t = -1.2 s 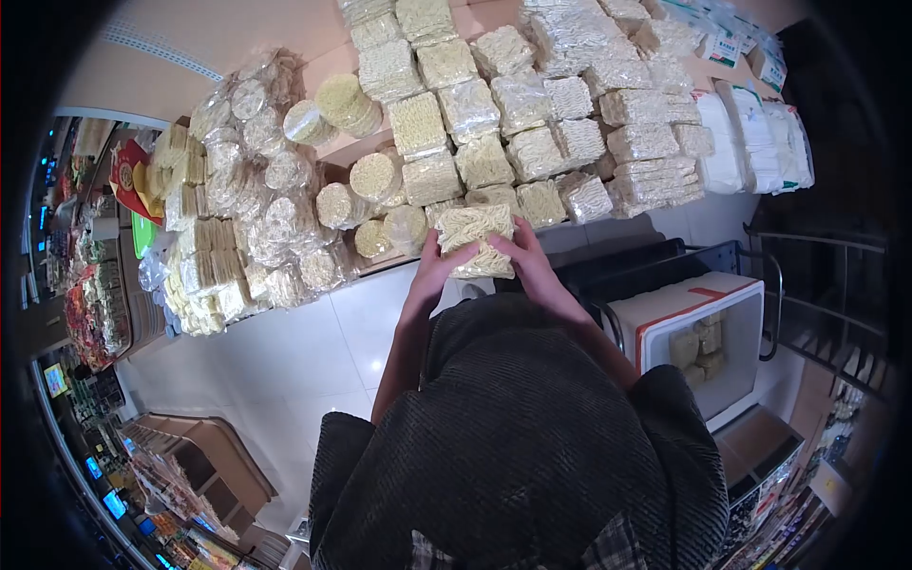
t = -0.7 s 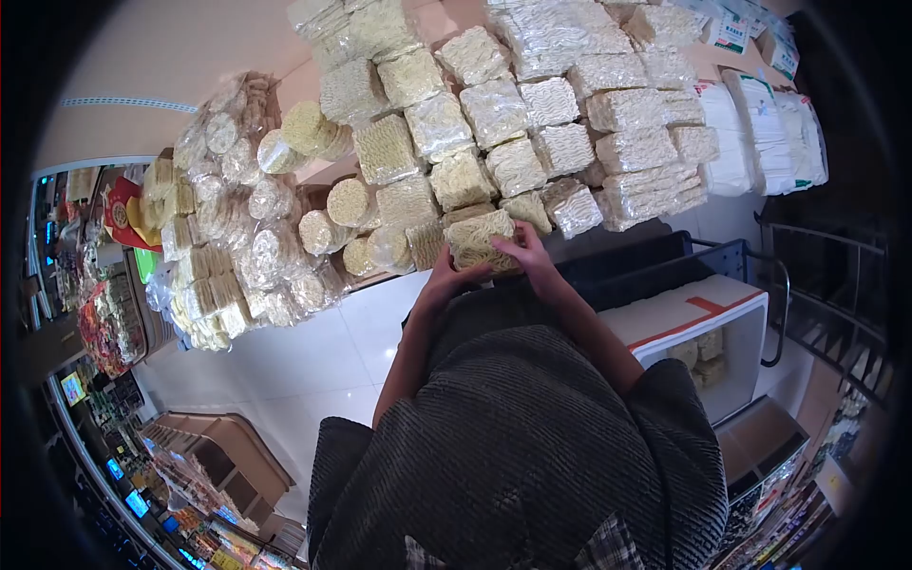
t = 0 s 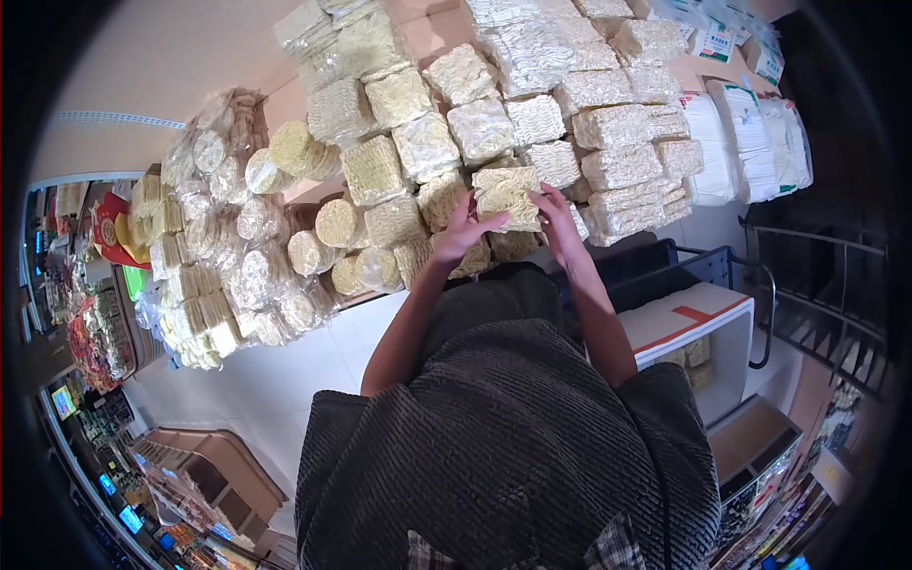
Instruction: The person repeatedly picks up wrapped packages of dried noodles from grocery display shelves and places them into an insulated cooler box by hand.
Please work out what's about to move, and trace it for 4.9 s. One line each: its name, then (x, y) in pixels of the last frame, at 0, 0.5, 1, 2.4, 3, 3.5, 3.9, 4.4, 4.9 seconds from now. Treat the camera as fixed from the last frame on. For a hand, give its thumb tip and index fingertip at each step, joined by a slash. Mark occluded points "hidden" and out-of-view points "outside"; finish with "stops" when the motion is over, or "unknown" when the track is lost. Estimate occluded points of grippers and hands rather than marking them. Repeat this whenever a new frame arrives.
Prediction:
wrapped pack of yellow square noodles: (506, 198) (512, 201) (504, 178) stops
left hand: (507, 217)/(497, 190) (510, 221)/(498, 197) (510, 195)/(492, 181) (458, 314)/(462, 305) (415, 363)/(416, 359) (456, 350)/(457, 345) (464, 373)/(461, 369) (464, 400)/(460, 395) (461, 428)/(457, 422)
right hand: (532, 194)/(537, 184) (535, 198)/(538, 187) (521, 172)/(520, 168) (508, 323)/(512, 312) (533, 385)/(542, 377) (568, 412)/(572, 404) (606, 448)/(605, 428) (667, 371)/(688, 356) (663, 369)/(690, 349)

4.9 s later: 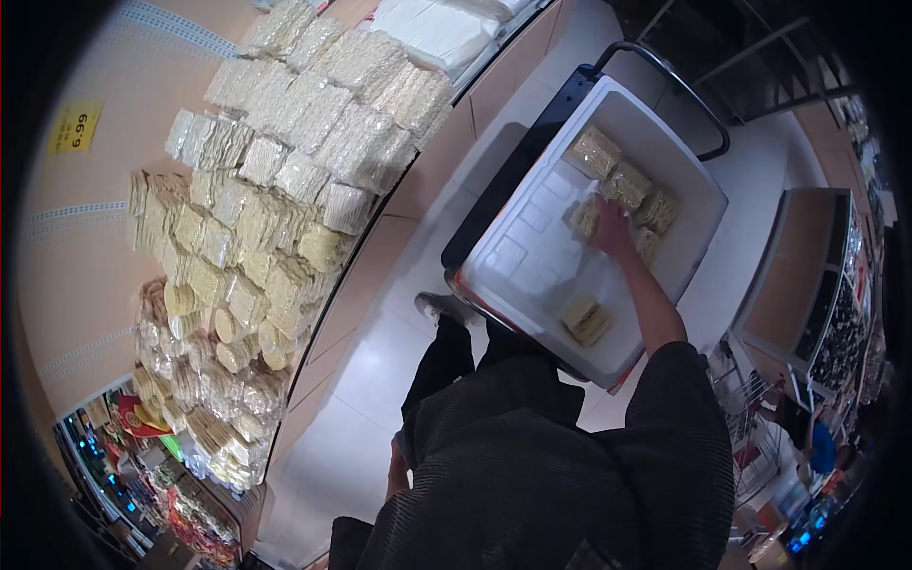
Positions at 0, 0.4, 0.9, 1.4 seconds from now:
wrapped pack of pale square noodles: (589, 219) (570, 257) (425, 343) (340, 325)
left hand: (410, 429)/(410, 425) (396, 355)/(394, 343) (380, 368)/(411, 342) (308, 361)/(297, 336)
right hand: (585, 239)/(597, 194) (562, 301)/(613, 222) (422, 411)/(413, 325) (322, 356)/(330, 309)

